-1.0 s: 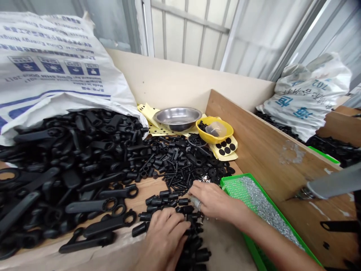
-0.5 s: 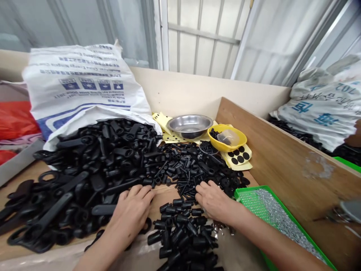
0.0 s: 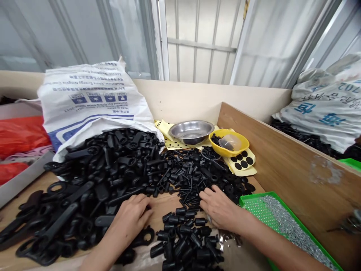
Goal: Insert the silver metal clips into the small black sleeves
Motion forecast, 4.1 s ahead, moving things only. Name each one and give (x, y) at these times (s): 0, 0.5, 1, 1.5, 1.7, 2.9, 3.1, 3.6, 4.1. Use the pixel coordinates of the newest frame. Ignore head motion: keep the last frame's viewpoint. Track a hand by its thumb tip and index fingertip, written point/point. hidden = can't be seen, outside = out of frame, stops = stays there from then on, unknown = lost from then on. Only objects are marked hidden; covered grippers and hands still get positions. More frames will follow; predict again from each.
small black plastic sleeve: (149, 207) (155, 207) (185, 201) (185, 216) (185, 218) (194, 233) (197, 233) (194, 235) (192, 236)
left hand: (148, 208)/(151, 211) (152, 212)/(165, 203) (184, 203)/(188, 196) (189, 206)/(189, 209) (187, 206)/(187, 209) (195, 222)/(194, 229) (195, 229)/(195, 230) (191, 231)/(192, 233) (191, 226)/(190, 236)
right hand: (207, 210)/(207, 211) (219, 202)/(213, 203) (206, 214)/(203, 215) (203, 214)/(198, 218) (201, 220)/(198, 225) (205, 242)/(202, 243) (206, 233)/(210, 250) (203, 244)/(201, 251) (201, 251)/(200, 252)

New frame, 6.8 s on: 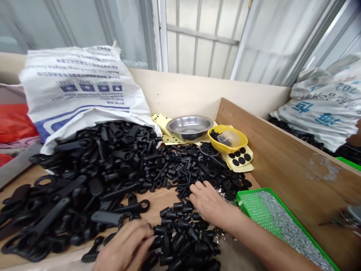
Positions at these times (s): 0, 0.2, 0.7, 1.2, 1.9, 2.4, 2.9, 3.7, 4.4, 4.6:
small black plastic sleeve: hidden hidden (181, 187) (189, 187) (204, 186) (201, 192) (174, 202) (188, 213) (194, 218) (196, 215)
right hand: (198, 201)/(195, 204) (194, 200)/(193, 203) (199, 191)/(195, 190) (204, 183)/(200, 185) (214, 190)/(212, 195) (212, 196)/(210, 202) (185, 212)/(179, 211) (200, 215)/(201, 226) (206, 219)/(211, 228) (204, 210)/(209, 223)

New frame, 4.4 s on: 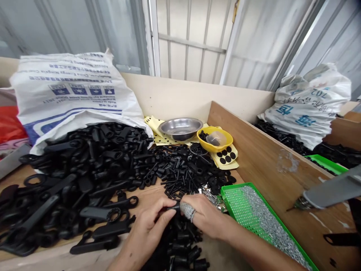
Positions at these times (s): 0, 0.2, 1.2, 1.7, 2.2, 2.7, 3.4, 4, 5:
small black plastic sleeve: (175, 208) (177, 206) (175, 196) hidden hidden hidden hidden hidden hidden
left hand: (173, 210)/(178, 209) (175, 209)/(180, 209) (174, 198)/(178, 196) (174, 194)/(178, 197) (178, 192)/(181, 197) (171, 189)/(174, 193) (171, 192)/(174, 194) (178, 190)/(176, 189) (177, 179)/(177, 182)
right hand: (187, 208)/(190, 216) (185, 201)/(189, 212) (186, 198)/(188, 204) (200, 201)/(198, 205) (203, 204)/(198, 203) (183, 195)/(181, 194) (182, 192)/(179, 190) (183, 192)/(179, 187) (184, 182)/(181, 183)

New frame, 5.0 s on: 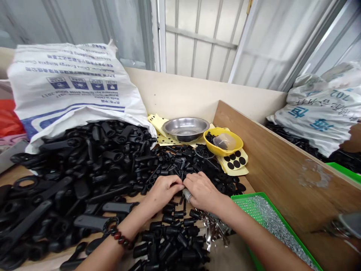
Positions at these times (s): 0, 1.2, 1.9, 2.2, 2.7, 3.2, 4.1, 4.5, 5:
small black plastic sleeve: hidden hidden hidden hidden hidden hidden (180, 202) (183, 212) (185, 208)
left hand: (183, 186)/(182, 191) (170, 184)/(169, 173) (152, 213)/(157, 207) (150, 214)/(161, 205) (151, 214)/(160, 207) (147, 191)/(150, 191) (179, 207)/(184, 199) (183, 211)/(189, 204) (188, 215)/(186, 195)
right hand: (190, 190)/(187, 191) (174, 195)/(171, 196) (189, 195)/(187, 197) (191, 195)/(188, 198) (190, 197)/(187, 199) (189, 199)/(187, 202) (191, 207)/(194, 213) (193, 211)/(188, 207) (192, 208)/(186, 205)

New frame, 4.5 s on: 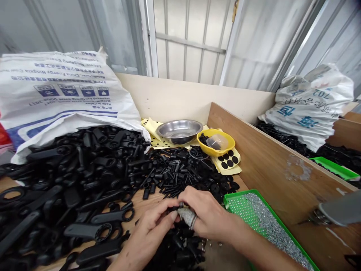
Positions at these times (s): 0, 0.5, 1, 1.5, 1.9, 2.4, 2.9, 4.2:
small black plastic sleeve: (175, 213) (176, 208) (174, 214) (179, 222) (181, 227) (188, 237) (193, 251) (172, 233)
left hand: (176, 212)/(182, 205) (179, 215)/(178, 196) (175, 219)/(176, 210) (178, 222)/(181, 216) (180, 231)/(184, 221) (186, 240)/(192, 232) (195, 260)/(201, 245) (173, 237)/(178, 230)
right hand: (185, 211)/(180, 208) (183, 208)/(177, 205) (191, 214)/(182, 216) (198, 227)/(189, 224) (201, 235)/(191, 237) (204, 246)/(202, 252) (212, 265)/(204, 262) (191, 245)/(181, 242)

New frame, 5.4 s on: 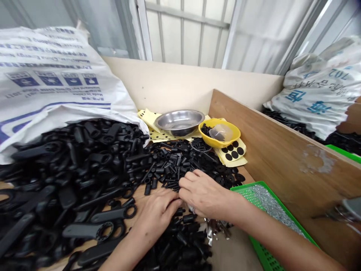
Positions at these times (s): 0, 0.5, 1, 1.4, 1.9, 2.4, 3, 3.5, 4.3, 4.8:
small black plastic sleeve: hidden hidden hidden (163, 203) (181, 222) (183, 226) (189, 230) (183, 225) (185, 231) (190, 238)
left hand: (179, 200)/(180, 207) (173, 203)/(175, 206) (137, 200)/(143, 195) (161, 208)/(164, 197) (182, 228)/(186, 216) (185, 230)/(190, 221) (183, 241)/(191, 225) (179, 229)/(188, 217) (182, 236)/(191, 223) (188, 236)/(197, 233)
right hand: (188, 199)/(189, 199) (191, 201)/(189, 207) (195, 204)/(192, 206) (191, 210)/(181, 209) (195, 229)/(186, 228) (200, 243)/(188, 235) (196, 229)/(195, 242) (198, 237)/(195, 240) (200, 241)/(197, 243) (205, 244)/(205, 245)

